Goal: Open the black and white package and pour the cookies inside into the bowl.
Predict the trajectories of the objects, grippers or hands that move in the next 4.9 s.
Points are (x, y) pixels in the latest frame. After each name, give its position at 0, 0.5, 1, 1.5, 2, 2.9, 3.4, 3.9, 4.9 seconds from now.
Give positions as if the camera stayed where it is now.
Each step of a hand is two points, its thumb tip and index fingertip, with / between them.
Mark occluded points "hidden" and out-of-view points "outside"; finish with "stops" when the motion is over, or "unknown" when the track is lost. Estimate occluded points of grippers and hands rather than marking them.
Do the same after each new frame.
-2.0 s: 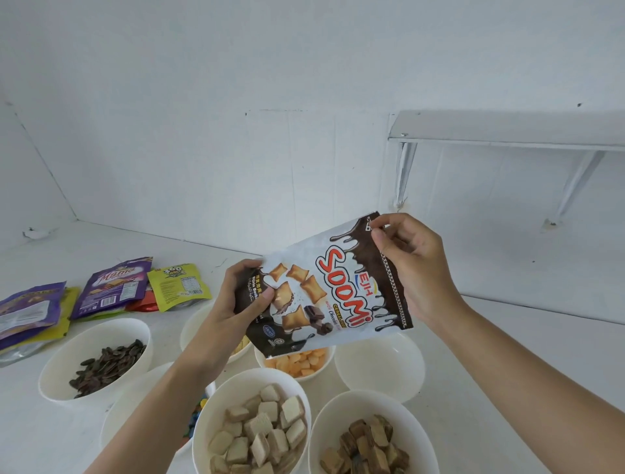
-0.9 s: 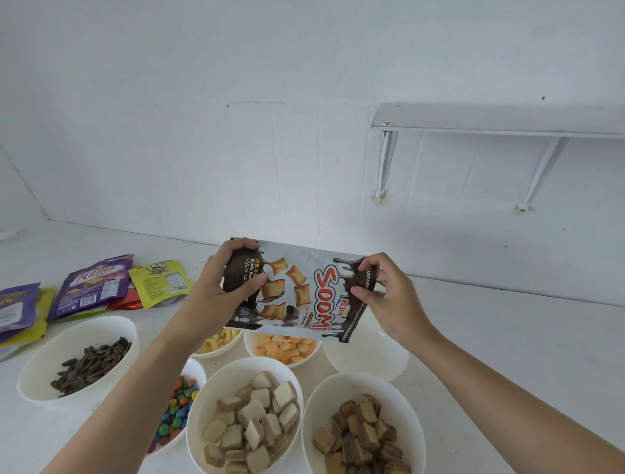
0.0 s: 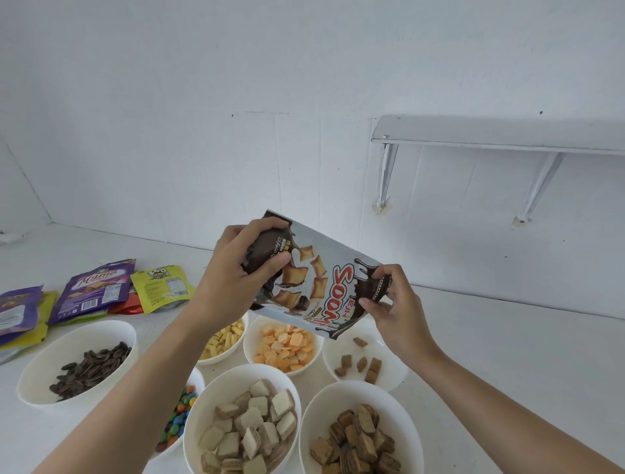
black and white Soomi cookie package: (312, 276) (319, 271) (324, 288) (328, 275) (334, 270) (350, 261) (350, 264) (360, 277) (350, 297)
left hand: (282, 253)/(283, 225) (290, 240)/(294, 216) (305, 253)/(312, 222) (312, 246)/(311, 204) (307, 249)/(315, 209) (334, 244)/(340, 205) (333, 242)/(332, 242) (346, 246)/(344, 245) (296, 259)/(294, 258)
right hand: (362, 300)/(374, 282) (365, 303)/(378, 284) (366, 318)/(378, 298) (370, 308)/(383, 291) (373, 306)/(390, 290) (379, 309)/(397, 296) (377, 310)/(394, 298) (372, 260)/(386, 230) (380, 254)/(392, 248)

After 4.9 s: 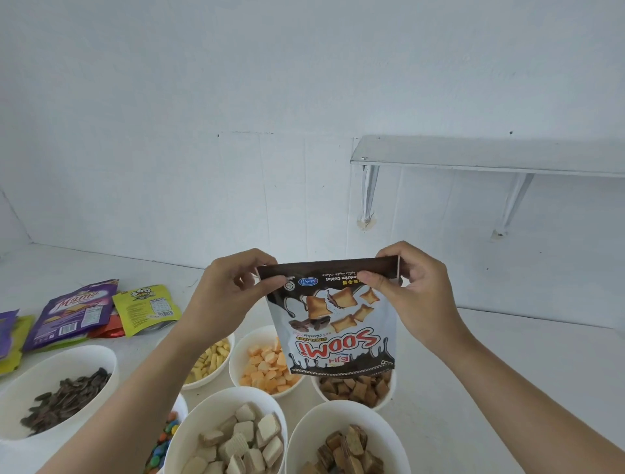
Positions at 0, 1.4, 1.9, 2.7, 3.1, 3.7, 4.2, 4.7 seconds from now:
black and white Soomi cookie package: (334, 316) (137, 370) outside hidden hidden outside outside outside
left hand: (280, 278)/(277, 277) (82, 366)/(72, 331) outside unknown
right hand: (362, 272)/(373, 266) (198, 320)/(202, 292) outside unknown

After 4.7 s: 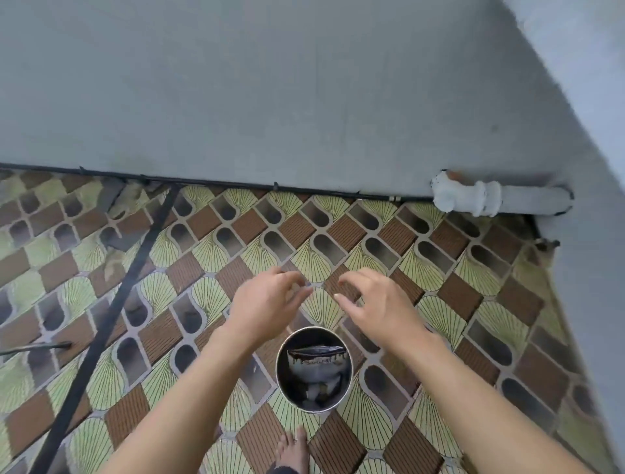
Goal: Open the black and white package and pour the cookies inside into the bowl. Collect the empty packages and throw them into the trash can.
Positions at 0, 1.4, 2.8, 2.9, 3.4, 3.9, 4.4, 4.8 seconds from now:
purple Mum's Bake and yellow packages: outside outside outside hidden hidden hidden (344, 404) (328, 359)
left hand: (315, 285)/(306, 284) outside outside outside unknown
right hand: (337, 292)/(337, 276) outside outside unknown

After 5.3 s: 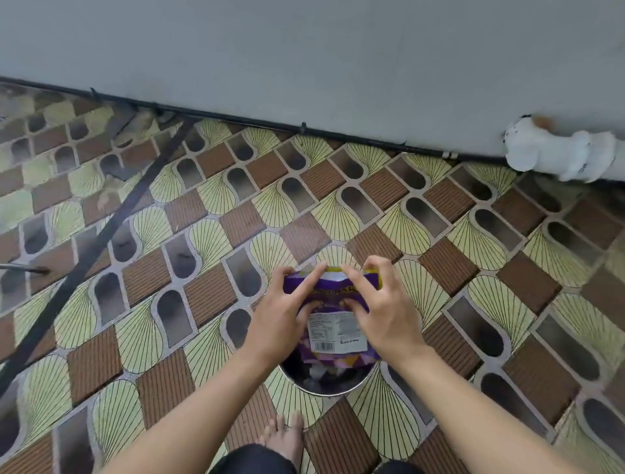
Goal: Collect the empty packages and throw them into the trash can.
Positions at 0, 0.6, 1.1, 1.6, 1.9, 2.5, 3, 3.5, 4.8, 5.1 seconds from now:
purple Mum's Bake and yellow packages: (332, 319) (324, 332) hidden hidden hidden hidden hidden hidden hidden hidden
left hand: (315, 300)/(322, 258) (314, 293)/(305, 290) unknown
right hand: (350, 300)/(348, 263) (338, 290)/(345, 278) unknown

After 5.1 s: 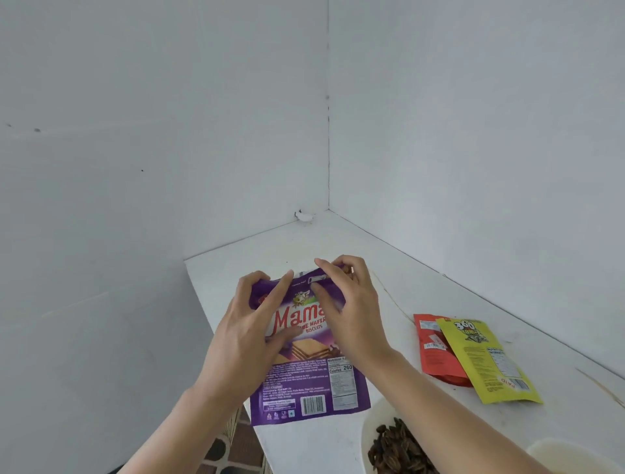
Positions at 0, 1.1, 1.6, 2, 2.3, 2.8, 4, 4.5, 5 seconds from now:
purple Mama wafer and green packages: (307, 347) hidden outside outside outside outside stops
yellow 360 Kuaci and red packages: (483, 359) (483, 359) (483, 359) (483, 359) (483, 359) (483, 359) (483, 359) (480, 359) (471, 353)
left hand: (295, 328)/(283, 274) outside outside outside outside outside (450, 347)/(445, 346) (452, 330)/(435, 315) (464, 339)/(455, 303)
right hand: (315, 285)/(317, 259) outside outside outside outside outside (529, 356)/(526, 359) (498, 350)/(508, 337) (485, 344)/(506, 326)

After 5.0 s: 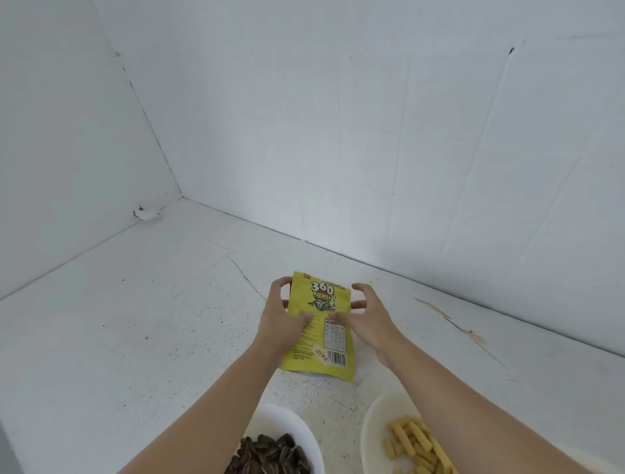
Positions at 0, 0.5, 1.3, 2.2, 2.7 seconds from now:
yellow 360 Kuaci and red packages: (319, 325) (294, 299) hidden hidden outside
left hand: (310, 314)/(296, 278) (282, 288)/(264, 219) unknown
right hand: (328, 313)/(349, 284) (306, 258)/(311, 215) unknown

